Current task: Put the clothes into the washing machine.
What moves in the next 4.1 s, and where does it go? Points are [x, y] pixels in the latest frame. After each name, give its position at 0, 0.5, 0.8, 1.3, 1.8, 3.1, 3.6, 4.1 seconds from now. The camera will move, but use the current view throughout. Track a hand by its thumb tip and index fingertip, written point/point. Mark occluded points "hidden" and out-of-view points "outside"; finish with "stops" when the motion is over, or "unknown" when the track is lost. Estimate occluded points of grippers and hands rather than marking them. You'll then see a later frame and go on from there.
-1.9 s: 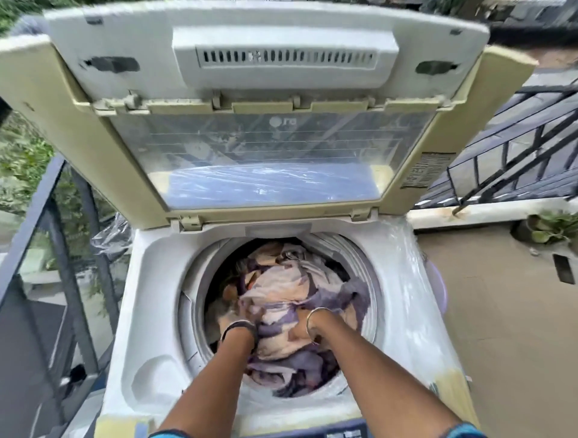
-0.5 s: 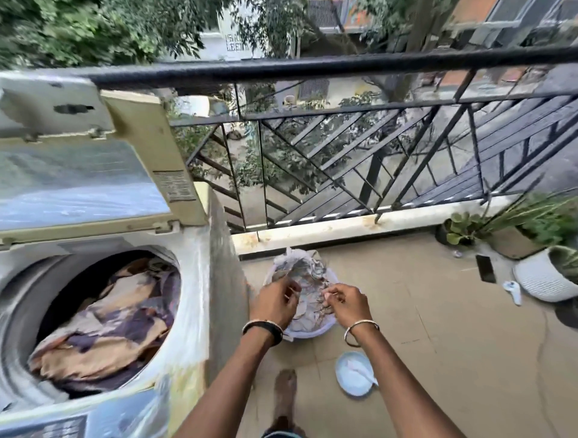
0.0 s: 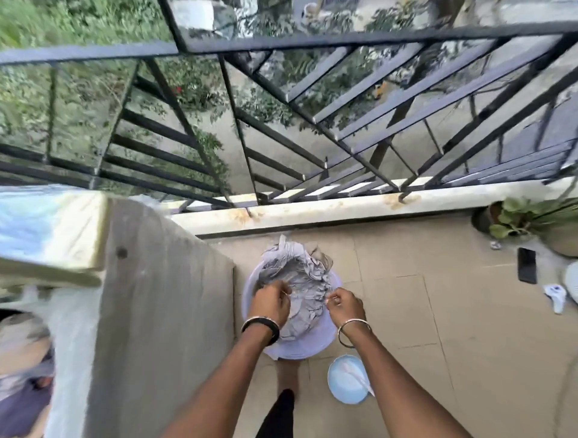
large grey cloth: [296, 289] [289, 282] [288, 278] [288, 286] [299, 331] hidden hidden outside
left hand: [288, 293]/[290, 292] [282, 268]/[281, 266] [278, 270]/[278, 267] [285, 306]/[287, 289] [266, 324]/[283, 319] unknown
right hand: [327, 304]/[323, 302] [306, 269]/[314, 262] [302, 273]/[307, 277] [297, 304]/[302, 308] [332, 400]/[333, 340] unknown

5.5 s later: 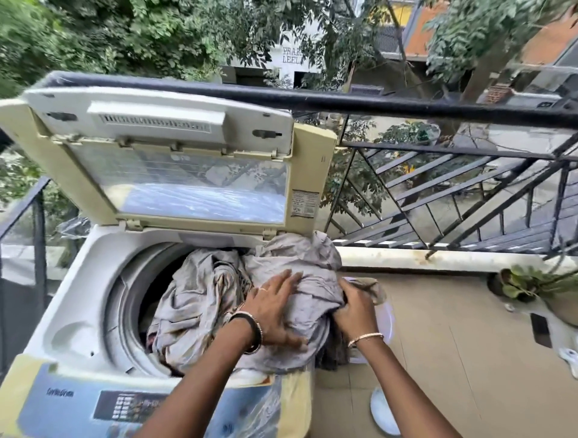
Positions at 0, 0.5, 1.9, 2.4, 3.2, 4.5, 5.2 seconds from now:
large grey cloth: [257, 303] [252, 291] [205, 294] [213, 297] [206, 309] stops
large brown cloth: [368, 291] [368, 291] [368, 291] [368, 291] [368, 291] [355, 307] [362, 301]
left hand: [303, 341]/[300, 270] [218, 284]/[212, 261] [200, 319]/[190, 271] [190, 312]/[183, 283] [394, 337]/[398, 332] [349, 280]/[350, 280] [363, 292]/[350, 285]
right hand: [333, 303]/[327, 286] [301, 258]/[304, 215] [222, 301]/[228, 285] [234, 296]/[232, 289] [427, 346]/[420, 341] [370, 287]/[373, 275] [367, 291]/[370, 293]

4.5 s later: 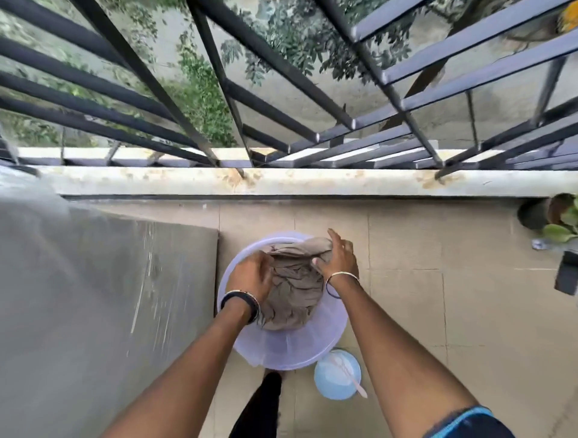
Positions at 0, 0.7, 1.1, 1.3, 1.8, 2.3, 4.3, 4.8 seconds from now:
large brown cloth: [293, 282] [283, 313] outside outside hidden hidden hidden hidden
left hand: [266, 265]/[271, 262] [270, 317]/[261, 283] unknown
right hand: [316, 261]/[327, 236] [242, 375]/[247, 385] outside unknown

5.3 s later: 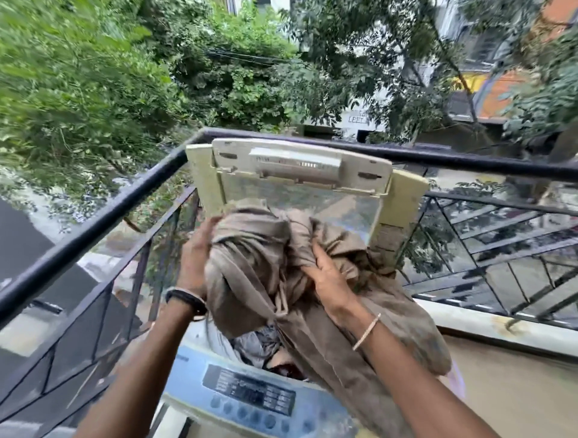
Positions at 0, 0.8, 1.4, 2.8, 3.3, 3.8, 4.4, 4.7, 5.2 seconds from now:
large brown cloth: [303, 284] [332, 330] [337, 319] [302, 315] [287, 325] [292, 328] [293, 323] [293, 314] [293, 314]
left hand: [218, 228]/[227, 226] [297, 330]/[297, 292] [285, 323]/[294, 289] [293, 333]/[281, 304] [263, 326]/[280, 291] [282, 339]/[295, 302] [288, 318]/[287, 311] [305, 316]/[306, 313] [459, 408]/[471, 409]
right hand: [294, 263]/[302, 239] [401, 397]/[421, 336] [387, 316]/[381, 293] [339, 301]/[334, 292] [292, 324]/[304, 305] [311, 332]/[324, 316] [310, 327]/[315, 324] [317, 325]/[318, 324] [486, 415]/[475, 406]

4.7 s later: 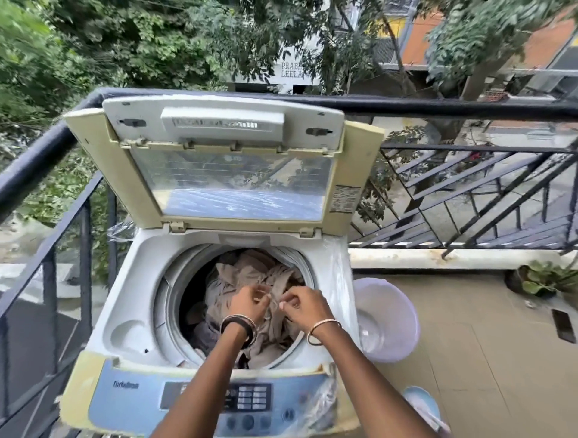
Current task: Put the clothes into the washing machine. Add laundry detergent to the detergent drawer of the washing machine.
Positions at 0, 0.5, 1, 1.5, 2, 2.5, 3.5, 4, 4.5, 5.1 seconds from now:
blue bowl of detergent powder: [421, 406] [421, 406] [421, 406] [421, 406] [421, 409] [431, 409] outside [242, 400] [161, 329] [156, 303]
pink plastic spoon: [433, 419] [433, 419] [433, 419] [433, 419] [428, 411] [440, 410] outside [267, 382] [179, 315] [177, 284]
left hand: [268, 298]/[269, 295] [429, 356]/[440, 355] [494, 422]/[499, 421] [428, 396]/[424, 394] [408, 404]/[399, 393] [408, 401]/[409, 394] outside [182, 400]/[184, 397] [113, 329]/[109, 334] [116, 303]/[111, 307]
right hand: [283, 305]/[283, 303] [451, 354]/[440, 348] outside outside [435, 419]/[433, 418] [446, 421]/[447, 416] outside [296, 397]/[295, 387] [269, 303]/[255, 309] [254, 253]/[246, 250]

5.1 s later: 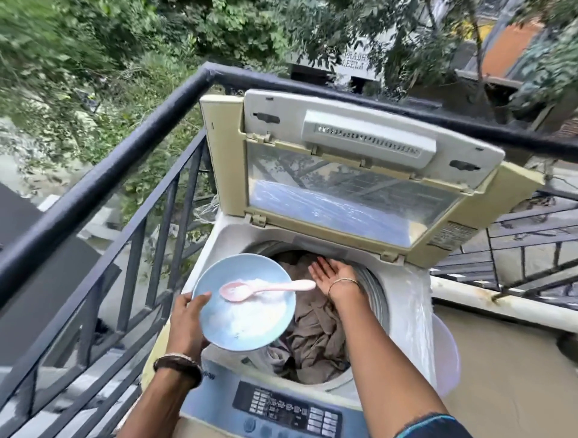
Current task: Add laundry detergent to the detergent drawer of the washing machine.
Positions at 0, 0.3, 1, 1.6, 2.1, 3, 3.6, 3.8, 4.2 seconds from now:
blue bowl of detergent powder: [244, 302] [246, 294] [250, 293] [254, 293] [257, 296] [271, 286] [287, 289] stops
pink plastic spoon: [266, 288] [267, 279] [271, 279] [275, 279] [279, 282] [291, 277] [309, 269] [307, 274] [330, 285]
left hand: [208, 293]/[204, 296] [211, 282]/[207, 283] [214, 280]/[212, 282] [219, 280]/[216, 283] [221, 284]/[218, 286] [239, 268]/[233, 272] [255, 265]/[252, 272] [255, 264]/[250, 272] [260, 258]/[254, 265]
right hand: [328, 264]/[320, 259] [322, 257]/[319, 254] [316, 248]/[313, 251] [311, 269]/[315, 265] [307, 277]/[312, 270] [333, 276]/[326, 278] [322, 265]/[316, 261] [311, 282]/[305, 273] [340, 284]/[336, 280]

